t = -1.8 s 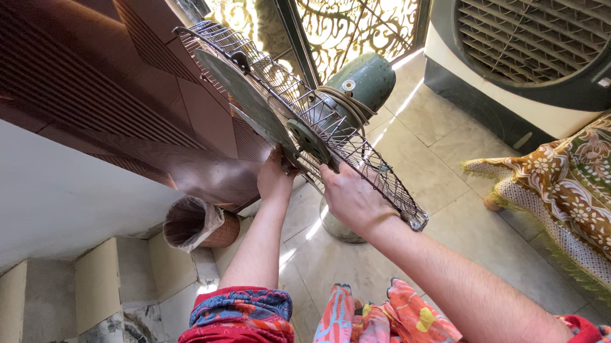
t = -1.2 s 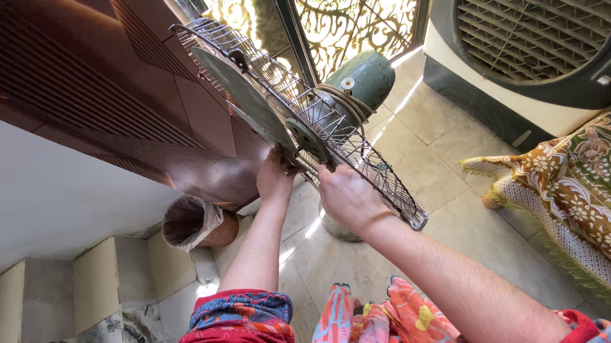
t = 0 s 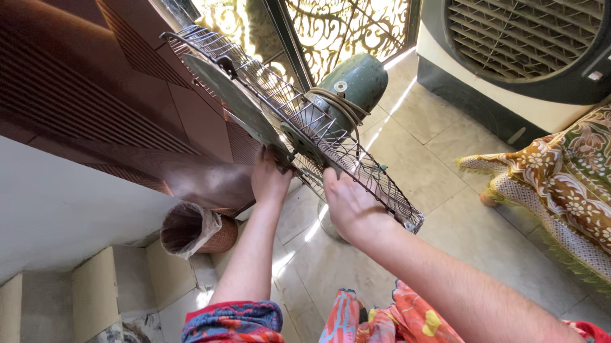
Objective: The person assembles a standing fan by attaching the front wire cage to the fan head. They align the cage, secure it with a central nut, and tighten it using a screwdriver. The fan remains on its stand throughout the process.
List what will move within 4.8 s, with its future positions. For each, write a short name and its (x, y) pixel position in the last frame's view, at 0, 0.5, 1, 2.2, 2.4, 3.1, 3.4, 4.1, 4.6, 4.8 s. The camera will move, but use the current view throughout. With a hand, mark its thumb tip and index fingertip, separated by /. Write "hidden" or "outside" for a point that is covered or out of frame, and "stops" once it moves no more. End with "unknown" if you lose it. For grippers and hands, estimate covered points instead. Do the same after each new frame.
grey metal fan blades: (272, 140) (279, 142) (283, 148) (279, 150) (280, 154) (275, 148) (276, 152) (285, 154) stops
blue-handled screwdriver: (317, 178) (319, 176) (311, 175) (319, 200) (317, 203) (321, 215) (325, 202) (320, 185) stops
left hand: (292, 167)/(276, 148) (298, 173)/(276, 148) (301, 173)/(282, 149) (286, 173)/(261, 152) (291, 177)/(268, 154) (283, 166)/(262, 148) (283, 167)/(260, 149) (289, 173)/(273, 150) stops
right hand: (340, 194)/(338, 187) (334, 193)/(333, 180) (328, 199)/(320, 164) (345, 240)/(338, 208) (344, 241)/(333, 201) (341, 252)/(331, 217) (345, 235)/(329, 195) (335, 214)/(325, 183) stops

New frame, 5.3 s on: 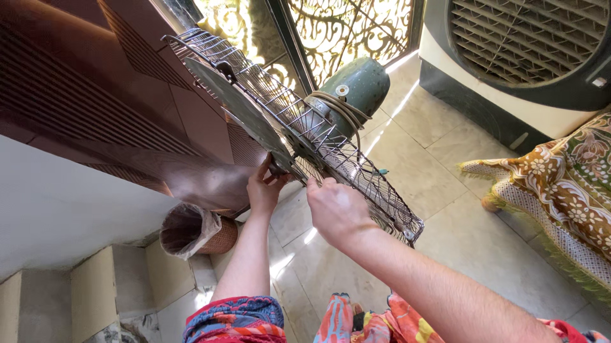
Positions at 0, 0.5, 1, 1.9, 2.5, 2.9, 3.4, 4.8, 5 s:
right hand: (323, 201)/(314, 178) (327, 208)/(320, 194) (330, 203)/(319, 187) (327, 203)/(317, 179) (324, 201)/(322, 192) (313, 201)/(320, 192) (324, 199)/(332, 192) (322, 196)/(310, 175) (322, 196)/(310, 175)

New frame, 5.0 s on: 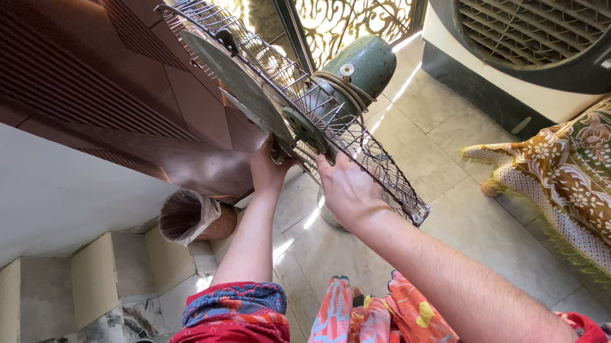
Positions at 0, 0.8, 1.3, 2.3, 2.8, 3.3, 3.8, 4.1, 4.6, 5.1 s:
right hand: (333, 180)/(321, 158) (319, 169)/(326, 172) (335, 183)/(330, 173) (323, 165)/(334, 161) (329, 172)/(325, 162) (327, 173)/(321, 169) (333, 173)/(326, 169) (331, 174)/(327, 170) stops

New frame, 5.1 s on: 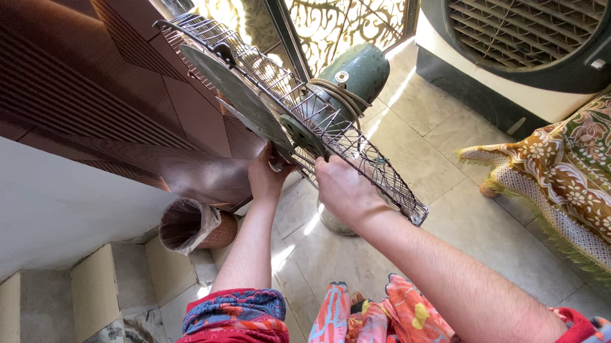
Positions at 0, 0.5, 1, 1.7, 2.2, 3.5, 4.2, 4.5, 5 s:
green standing fan with rear cage: (321, 110) (321, 112) (316, 102) (271, 99) (281, 98) (281, 108) (339, 37) stops
grey metal fan blades: (281, 146) (283, 146) (290, 138) (289, 151) (290, 145) (307, 145) (349, 98) stops
blue-handled screwdriver: (313, 165) (316, 168) (345, 144) (394, 102) (408, 145) (438, 105) (545, 157) outside outside
left hand: (297, 167)/(275, 139) (297, 167)/(273, 139) (296, 158)/(271, 140) (288, 184)/(275, 149) (317, 150)/(279, 127) (347, 127)/(328, 40) (542, 197)/(595, 92) outside unknown
right hand: (325, 180)/(323, 175) (319, 177)/(327, 177) (363, 155)/(355, 142) (399, 115)/(388, 91) (435, 162)/(409, 139) (464, 117)/(451, 93) (549, 204)/(566, 189) outside outside

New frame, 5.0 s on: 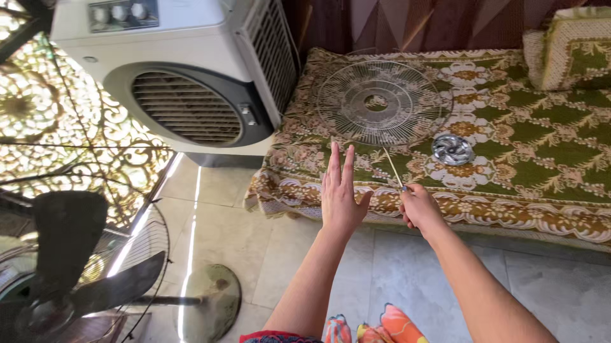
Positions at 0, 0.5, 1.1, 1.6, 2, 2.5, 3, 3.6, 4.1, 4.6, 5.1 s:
blue-handled screwdriver: (399, 181) (450, 170) (475, 162) (471, 118) (485, 116) stops
round wire front cage: (376, 103) (376, 103) (376, 103) (376, 103) (363, 103) (377, 90) (391, 88) (401, 85) (406, 90) (407, 105) (411, 120)
round chrome centre cap: (452, 150) (452, 150) (452, 150) (452, 150) (437, 158) (456, 144) (465, 133) (422, 138) (405, 137) stops
left hand: (369, 195)/(348, 145) (426, 151)/(416, 103) (452, 113)/(446, 77) (438, 124)/(425, 99) (404, 141)/(403, 132) (424, 121)/(425, 124) (441, 106)/(439, 110) (454, 106)/(453, 108) (471, 113)/(467, 118) (472, 165)/(471, 167) (481, 178)/(481, 181)
right hand: (402, 194)/(403, 189) (450, 168)/(451, 168) (473, 164)/(475, 161) (472, 131)/(483, 129) (456, 157)/(460, 156) (479, 144)/(478, 144) (483, 122)/(483, 122) (438, 126)/(437, 125) (427, 129)/(421, 130) (470, 150)/(459, 152) (515, 102)/(518, 96)

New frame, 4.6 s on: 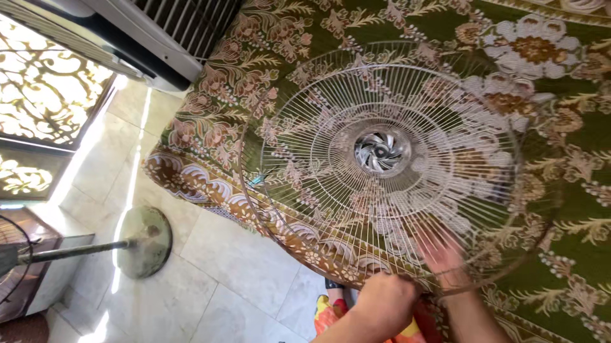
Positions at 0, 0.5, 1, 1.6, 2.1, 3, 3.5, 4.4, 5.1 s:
round wire front cage: (378, 152) (394, 154) (389, 153) (388, 148) (383, 155) (385, 136) stops
left hand: (402, 309)/(400, 307) (426, 292)/(424, 292) (417, 296)/(414, 295) (406, 286)/(400, 284) (373, 224)/(364, 192) (387, 179)/(356, 139) (384, 182)/(355, 141) (367, 166)/(358, 146) (365, 172)/(358, 146)
right hand: (445, 228)/(432, 222) (538, 217)/(549, 210) (432, 210)/(437, 201) (421, 221)/(429, 208) (417, 211)/(423, 196) (390, 173)/(401, 159) (388, 166)/(393, 155) (367, 152)/(366, 143) (366, 157)/(364, 146)

